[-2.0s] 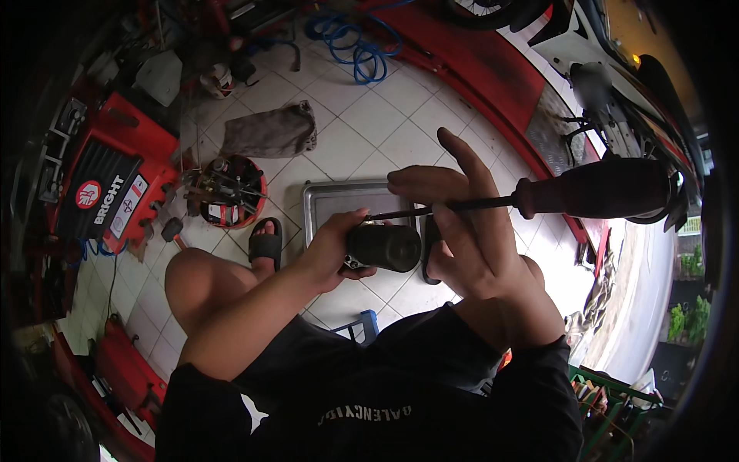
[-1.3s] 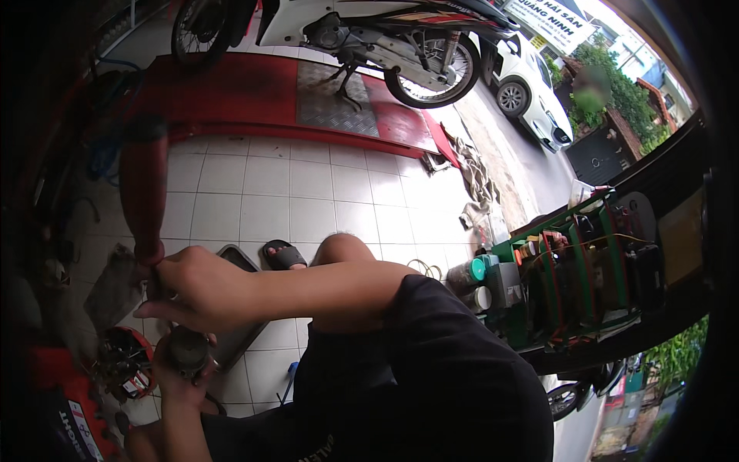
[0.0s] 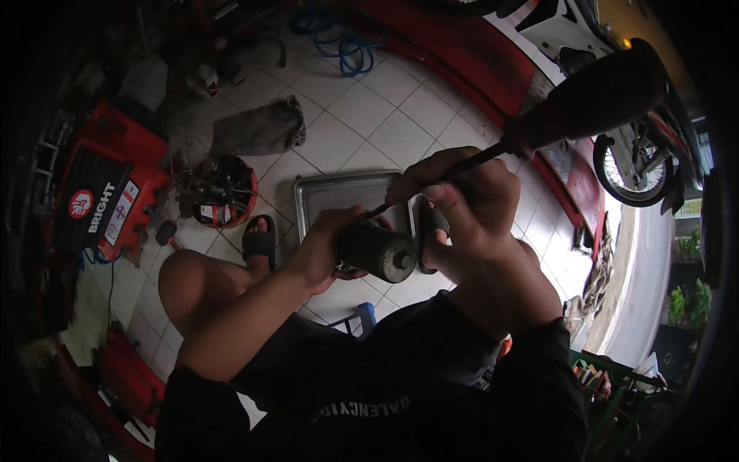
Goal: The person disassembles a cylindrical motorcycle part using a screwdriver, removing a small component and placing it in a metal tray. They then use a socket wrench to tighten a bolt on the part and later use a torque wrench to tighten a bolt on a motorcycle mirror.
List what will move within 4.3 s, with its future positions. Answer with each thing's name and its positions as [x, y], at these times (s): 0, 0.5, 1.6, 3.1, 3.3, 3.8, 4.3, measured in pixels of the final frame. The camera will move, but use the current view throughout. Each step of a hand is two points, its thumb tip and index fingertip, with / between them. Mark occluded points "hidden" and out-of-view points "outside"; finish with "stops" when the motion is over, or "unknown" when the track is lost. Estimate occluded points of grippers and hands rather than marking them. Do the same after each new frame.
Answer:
dark cylindrical starter motor: [375, 251] [373, 248] [374, 244] [315, 176] [316, 177] [277, 169] [324, 220]
long red-handled screwdriver: [516, 140] [529, 196] [525, 195] [504, 141] [508, 139] [379, 223] hidden
left hand: [359, 203]/[389, 227] [349, 204]/[381, 220] [349, 196]/[376, 219] [309, 170]/[345, 163] [303, 168]/[342, 162] [252, 154]/[294, 146] [315, 216]/[323, 184]
right hand: [425, 187]/[418, 179] [429, 224]/[398, 206] [429, 200]/[414, 200] [505, 111]/[492, 92] [489, 114]/[489, 98] [370, 236]/[384, 225] [366, 253]/[371, 247]

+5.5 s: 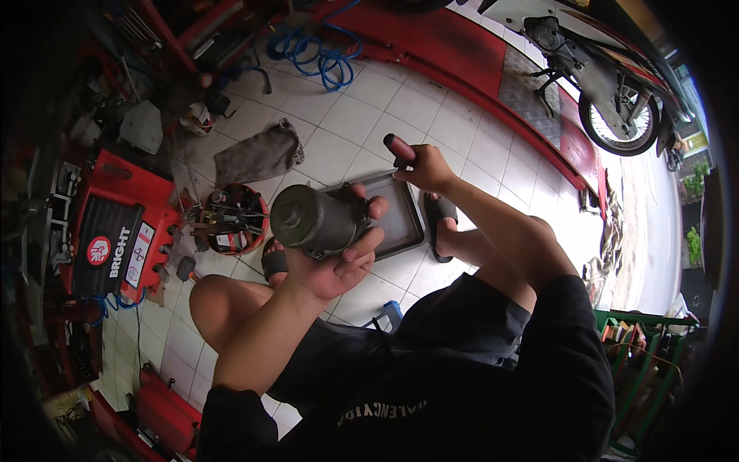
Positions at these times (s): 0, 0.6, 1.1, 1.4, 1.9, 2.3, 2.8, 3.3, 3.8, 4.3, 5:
dark cylindrical starter motor: [320, 221] [368, 253] [370, 270] [368, 273] [360, 272] [357, 278] [360, 280] [364, 279] [364, 275] [365, 275] [358, 275]
long red-handled screwdriver: [410, 159] [441, 160] [458, 211] [456, 219] [459, 185] [457, 225] [462, 243] [451, 250] [437, 250] [436, 247] [454, 248]
left hand: [301, 190]/[361, 187] [351, 270]/[364, 185] [351, 296]/[378, 231] [345, 289]/[367, 237] [324, 278]/[349, 229] [331, 308]/[351, 250] [337, 306]/[371, 251] [338, 301]/[372, 252] [359, 294]/[379, 249] [361, 292]/[383, 249] [347, 292]/[376, 246]
right hand: [399, 176]/[400, 166] [397, 189]/[401, 167] [407, 247]/[409, 222] [404, 254]/[403, 228] [405, 241]/[407, 212] [404, 262]/[404, 235] [406, 275]/[405, 246] [405, 277]/[401, 249] [411, 256]/[406, 241] [407, 261]/[399, 241] [401, 269]/[398, 240]

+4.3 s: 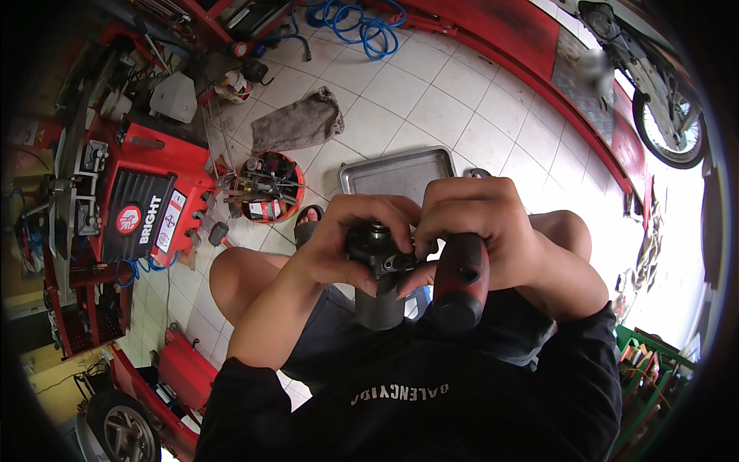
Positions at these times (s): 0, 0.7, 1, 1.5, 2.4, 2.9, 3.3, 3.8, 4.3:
dark cylindrical starter motor: [379, 278] [371, 278] [371, 277] [369, 275] [306, 234] [280, 203] [286, 204] [316, 197] [350, 229]
long red-handled screwdriver: [464, 256] [483, 264] [481, 260] [481, 255] [422, 172] [401, 215] [398, 215] [410, 158] [462, 145]
left hand: [370, 299]/[404, 249] [355, 297]/[396, 246] [355, 294]/[396, 244] [357, 294]/[395, 241] [226, 214]/[307, 156] [217, 159]/[273, 136] [231, 168]/[281, 144] [271, 157]/[320, 139] [328, 209]/[372, 175]
right hand: [429, 266]/[422, 245] [419, 278]/[418, 247] [418, 279]/[419, 247] [417, 278]/[417, 244] [409, 187]/[422, 179] [405, 222]/[408, 217] [404, 221]/[404, 219] [399, 162]/[405, 162] [409, 151]/[406, 133]

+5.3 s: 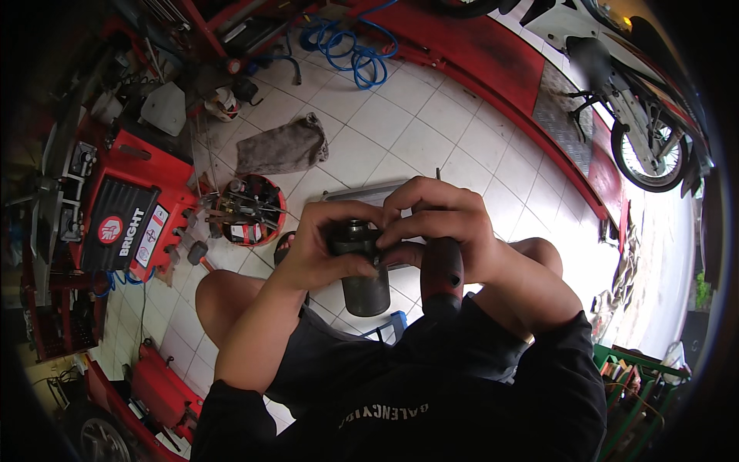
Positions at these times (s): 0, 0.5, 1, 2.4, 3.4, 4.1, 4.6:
dark cylindrical starter motor: [363, 268] [362, 266] [361, 267] [388, 258] [365, 267] [364, 251] [360, 215]
long red-handled screwdriver: [442, 251] [436, 256] [432, 259] [453, 258] [434, 256] [502, 160] [487, 106]
left hand: [377, 276]/[383, 221] [376, 278]/[381, 225] [378, 283]/[381, 228] [405, 268]/[412, 207] [381, 273]/[390, 201] [348, 242]/[373, 195] [318, 188]/[366, 186]
right hand: [393, 263]/[389, 242] [394, 257]/[394, 236] [387, 260]/[394, 235] [408, 244]/[416, 229] [391, 249]/[394, 231] [466, 159]/[465, 133] [492, 88]/[476, 89]

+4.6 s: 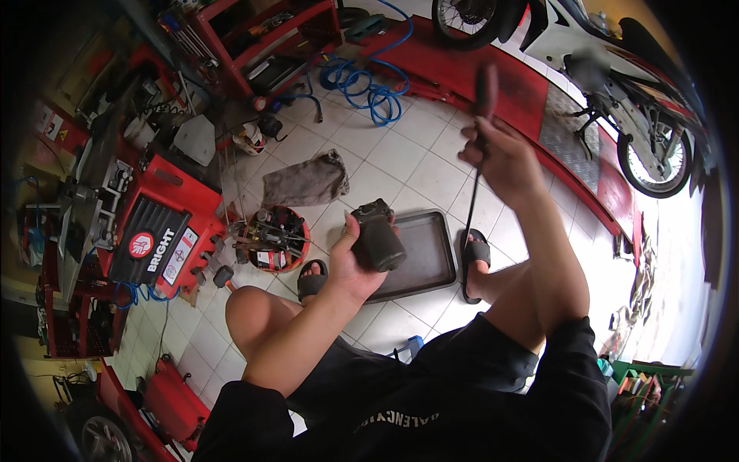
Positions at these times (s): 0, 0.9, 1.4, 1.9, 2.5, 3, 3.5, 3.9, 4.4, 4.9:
dark cylindrical starter motor: [378, 237] [371, 248] [364, 242] [362, 240] [362, 243] [373, 252] [379, 254] [380, 255] [376, 252] [376, 249]
long red-handled screwdriver: [482, 136] [476, 164] [526, 188] [518, 198] [508, 208] [504, 196] [492, 183] [502, 195] [514, 220] [519, 205]
left hand: [341, 212]/[383, 212] [334, 210]/[372, 210] [336, 205]/[363, 214] [333, 204]/[362, 214] [340, 207]/[359, 218] [349, 215]/[377, 225] [357, 217]/[386, 225] [362, 216]/[385, 225] [360, 213]/[376, 226] [359, 209]/[379, 222]
right hand: [484, 120]/[472, 122] [470, 194]/[459, 203] [496, 194]/[483, 188] [487, 203]/[475, 197] [463, 216]/[461, 207] [451, 215]/[440, 213] [444, 212]/[432, 202] [452, 212]/[436, 218] [449, 224]/[436, 223] [455, 215]/[443, 212]

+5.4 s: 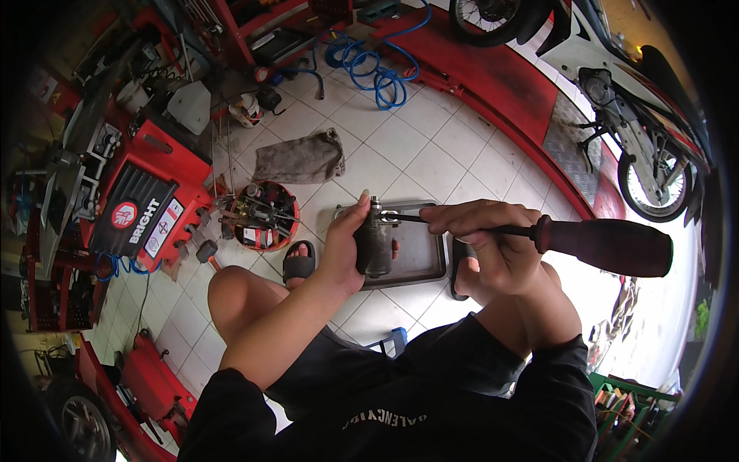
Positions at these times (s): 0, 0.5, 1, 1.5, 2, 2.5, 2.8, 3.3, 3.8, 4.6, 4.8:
dark cylindrical starter motor: [375, 240] [378, 246] [383, 251] [385, 251] [384, 254] [384, 252] [377, 245] [371, 243] [375, 245] [385, 249] [384, 243]
long red-handled screwdriver: [533, 232] [548, 207] [536, 176] [537, 194] [530, 188] [535, 234] [534, 240] [534, 228] [537, 220] [533, 195] [540, 175]
left hand: [359, 196]/[382, 211] [371, 201]/[382, 215] [375, 206]/[390, 221] [376, 205]/[393, 223] [374, 207]/[392, 225] [376, 203]/[391, 225] [365, 199]/[383, 216] [354, 196]/[367, 212] [358, 200]/[373, 214] [375, 204]/[392, 224] [371, 196]/[392, 213]
right hand: [470, 232]/[461, 225] [460, 220]/[463, 204] [464, 198]/[452, 183] [458, 213]/[449, 184] [463, 210]/[443, 204] [448, 227]/[440, 237] [443, 226]/[436, 235] [442, 223]/[439, 222] [436, 226]/[440, 216] [436, 219]/[439, 210] [465, 193]/[467, 185]

